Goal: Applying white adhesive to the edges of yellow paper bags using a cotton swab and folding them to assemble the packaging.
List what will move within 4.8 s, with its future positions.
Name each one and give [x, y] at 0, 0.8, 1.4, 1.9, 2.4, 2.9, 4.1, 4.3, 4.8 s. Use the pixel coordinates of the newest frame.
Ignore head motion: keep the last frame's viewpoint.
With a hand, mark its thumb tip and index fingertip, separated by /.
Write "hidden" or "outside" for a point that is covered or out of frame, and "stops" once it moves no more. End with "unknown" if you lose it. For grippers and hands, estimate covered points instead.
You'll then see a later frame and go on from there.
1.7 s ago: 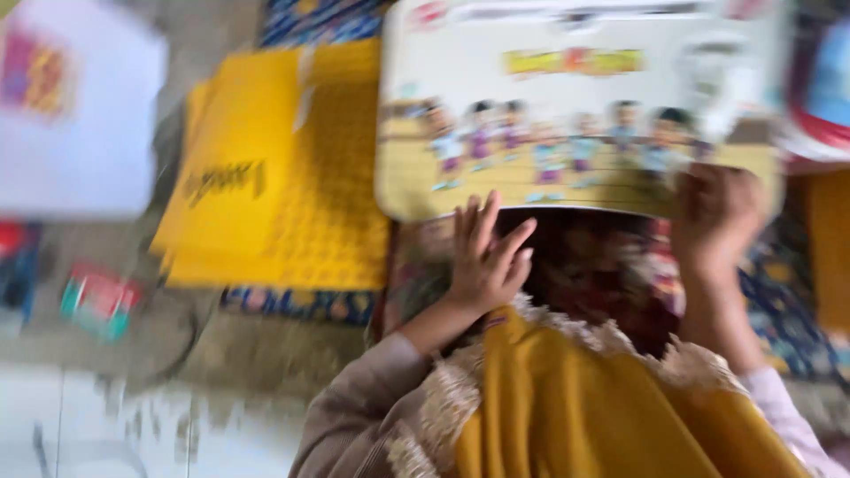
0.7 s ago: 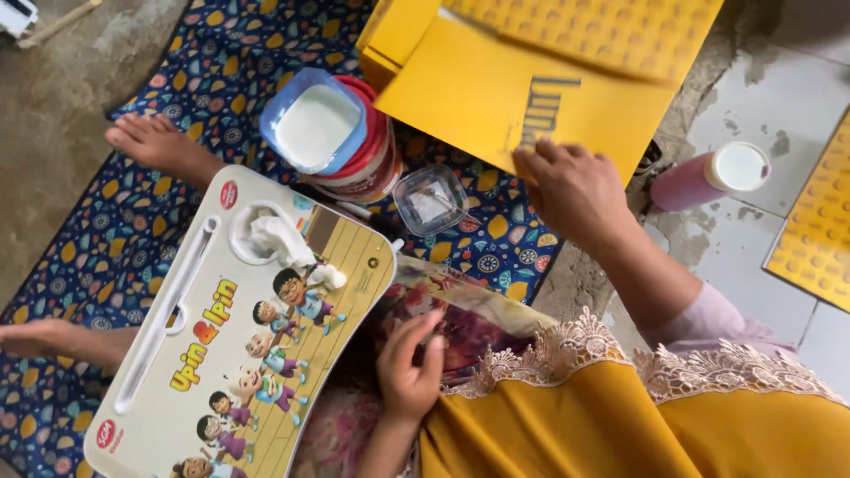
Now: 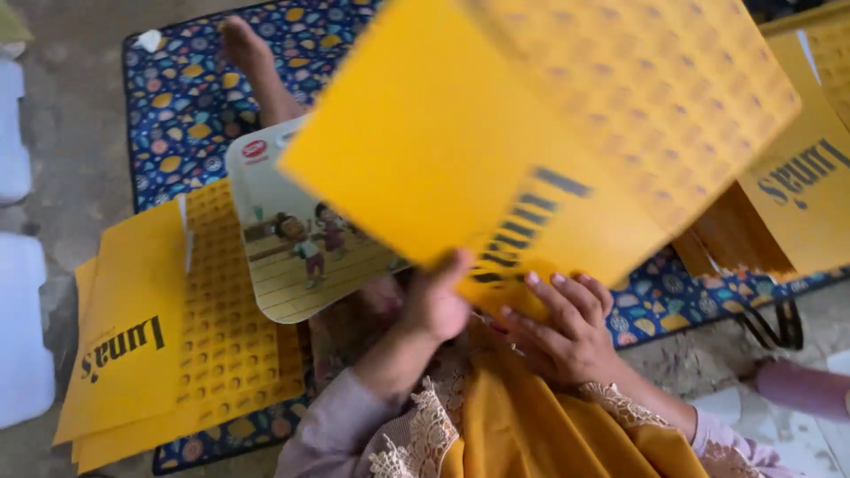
yellow Luna's paper bag: [538, 139] [294, 246] [319, 245] [309, 258] [311, 258] [311, 251] [321, 246] stops
cotton swab: hidden hidden [614, 213] [632, 143] [574, 104] [572, 110] [588, 101] [594, 90] [571, 92]
left hand: [466, 253]/[476, 222] [397, 324]/[345, 287] [375, 368]/[334, 305] [361, 384]/[325, 327] [370, 385]/[328, 330] [367, 379]/[328, 322] [374, 379]/[340, 315] [376, 380]/[341, 315] [390, 384]/[336, 313]
right hand: [511, 334]/[504, 316] [539, 228]/[532, 209] [628, 244]/[629, 246] [652, 172]/[652, 159] [608, 107]/[607, 99] [609, 112]/[606, 111] [627, 83]/[616, 84] [633, 78]/[626, 78] [608, 78]/[603, 77]

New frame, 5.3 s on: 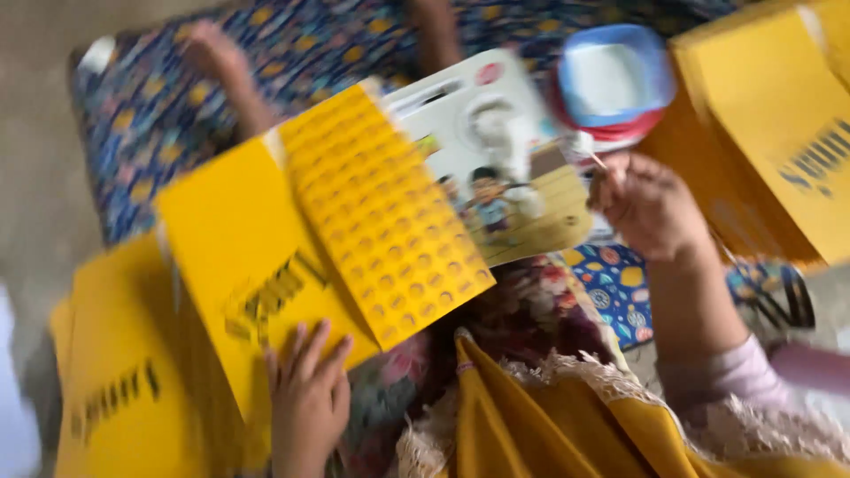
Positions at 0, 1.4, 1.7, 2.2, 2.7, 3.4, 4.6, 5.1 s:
yellow Luna's paper bag: [316, 246] [331, 252] [335, 260] [311, 277] [321, 273] [332, 276] stops
cotton swab: [595, 157] [442, 229] [463, 266] [404, 311] [402, 301] [414, 223] [413, 205] [416, 208]
left hand: [344, 373]/[348, 339] [340, 361]/[310, 346] [348, 349]/[309, 325] [345, 360]/[316, 336] [354, 363]/[326, 341] [362, 395]/[324, 378] [360, 399]/[314, 382] [360, 401]/[319, 386]
right hand: [623, 176]/[611, 177] [480, 251]/[456, 238] [484, 279]/[467, 268] [427, 305]/[417, 304] [427, 298]/[417, 297] [445, 226]/[437, 221] [440, 208]/[435, 205] [444, 210]/[436, 208]

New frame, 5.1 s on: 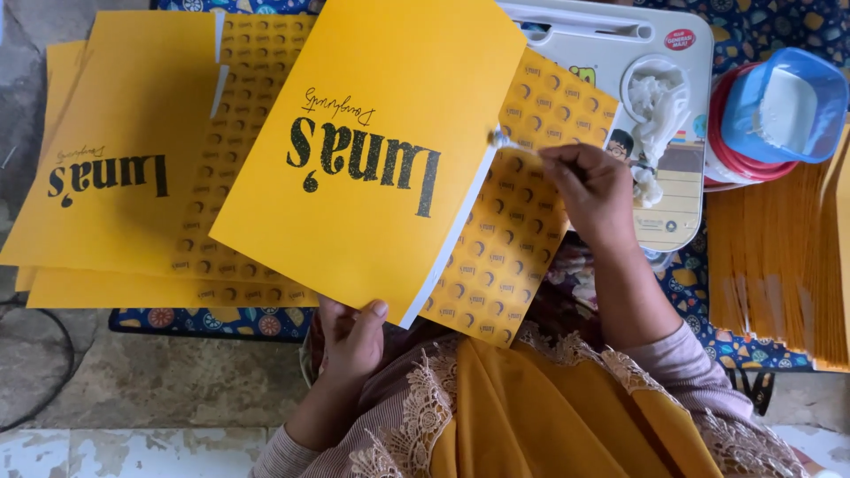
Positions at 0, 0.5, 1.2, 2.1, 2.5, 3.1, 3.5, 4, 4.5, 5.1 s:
yellow Luna's paper bag: [414, 170] [410, 171] [413, 168] [415, 163] [408, 165] [406, 163] [407, 158] [407, 156] stops
cotton swab: [519, 146] [500, 178] [518, 144] [491, 183] [455, 254] [469, 223] [447, 272] [463, 230] [466, 261] [444, 280]
left hand: [384, 309]/[356, 277] [380, 309]/[353, 276] [381, 310]/[356, 278] [387, 296]/[349, 256] [385, 283]/[348, 238] [388, 282]/[357, 243] [396, 274]/[352, 229] [396, 267]/[358, 225] [401, 247]/[365, 227] [406, 238]/[372, 229]
right hand: [548, 163]/[539, 157] [532, 192]/[523, 187] [542, 160]/[536, 154] [521, 199]/[513, 192] [497, 260]/[479, 253] [507, 235]/[493, 228] [482, 278]/[489, 286] [500, 241]/[487, 239] [505, 268]/[492, 267] [481, 280]/[474, 279]

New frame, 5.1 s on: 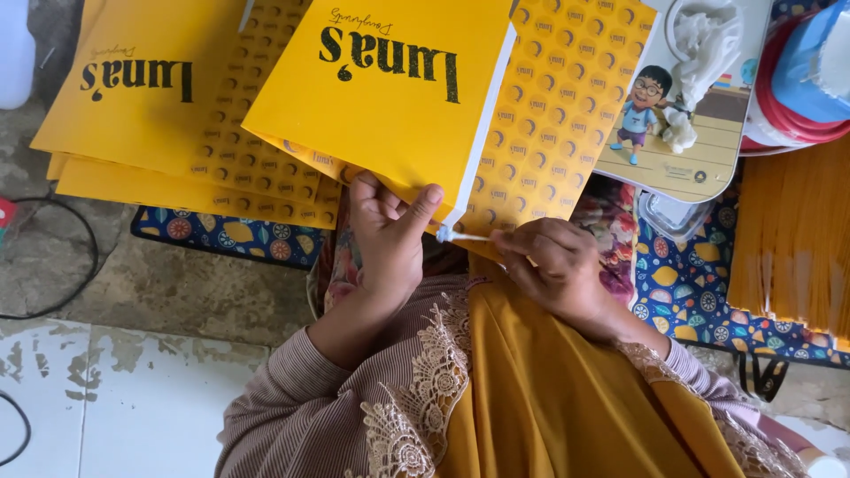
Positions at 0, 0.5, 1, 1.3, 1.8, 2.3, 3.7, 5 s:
cotton swab: [467, 236] [468, 234] [466, 233] [481, 221] [485, 221] [469, 228] [508, 160] [464, 204]
left hand: [433, 186]/[396, 173] [433, 187]/[397, 177] [432, 186]/[396, 175] [430, 185]/[393, 175] [429, 192]/[390, 168] [430, 195]/[391, 167] [422, 198]/[392, 174] [402, 210]/[370, 171]
right hand: [508, 240]/[500, 238] [506, 240]/[500, 239] [504, 239]/[498, 237] [520, 233]/[515, 230] [525, 228]/[515, 224] [512, 231]/[501, 227] [539, 169]/[534, 178] [501, 208]/[501, 209]

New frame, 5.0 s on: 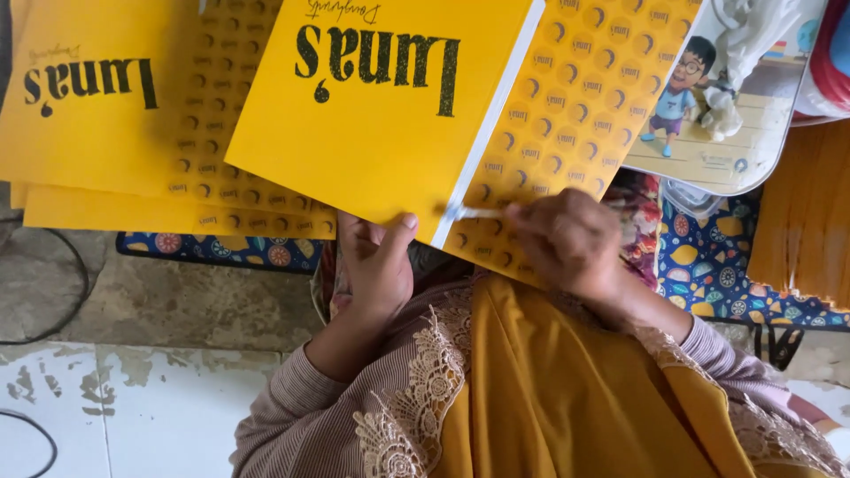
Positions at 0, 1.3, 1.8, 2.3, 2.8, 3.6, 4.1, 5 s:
yellow Luna's paper bag: [454, 93] [462, 109] [467, 115] [470, 116] [468, 113] [472, 116] [477, 118] [482, 114]
cotton swab: [479, 212] [504, 193] [482, 236] [518, 185] [525, 148] [491, 220] [533, 162] [548, 113]
left hand: [413, 224]/[377, 185] [412, 232]/[373, 188] [415, 231]/[375, 190] [418, 233]/[377, 184] [415, 232]/[384, 193] [416, 234]/[381, 196] [415, 237]/[384, 199] [417, 242]/[381, 195]
right hand: [519, 215]/[520, 217] [544, 197]/[553, 212] [524, 234]/[517, 238] [554, 194]/[554, 202] [569, 157]/[568, 173] [531, 211]/[553, 231] [574, 167]/[576, 176] [584, 114]/[590, 120]

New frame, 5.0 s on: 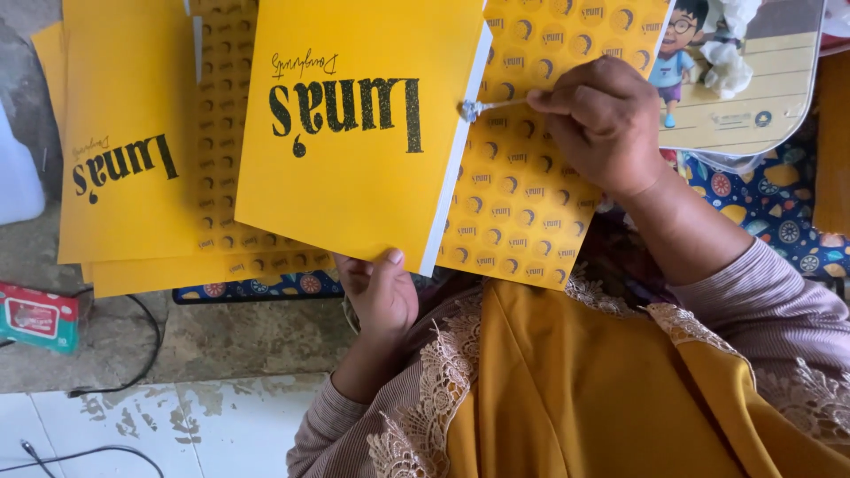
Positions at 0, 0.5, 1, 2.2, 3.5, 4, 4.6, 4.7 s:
yellow Luna's paper bag: [436, 119] [442, 117] [440, 119] [446, 111] [453, 90] [455, 49] [520, 51] [548, 59]
cotton swab: [498, 105] [519, 58] [563, 9] [533, 18] [719, 82] [769, 137] hidden hidden
left hand: [397, 257]/[352, 220] [400, 258]/[360, 224] [397, 260]/[361, 229] [396, 258]/[359, 226] [357, 257]/[347, 216] [328, 215]/[320, 149] [362, 173]/[350, 122] [383, 170]/[352, 111]
right hand: [537, 97]/[542, 103] [560, 54]/[559, 54] [599, 11]/[602, 26] [575, 28]/[571, 19] [740, 107]/[748, 112] [778, 159]/[773, 156] [767, 194]/[770, 192] [632, 196]/[635, 173]

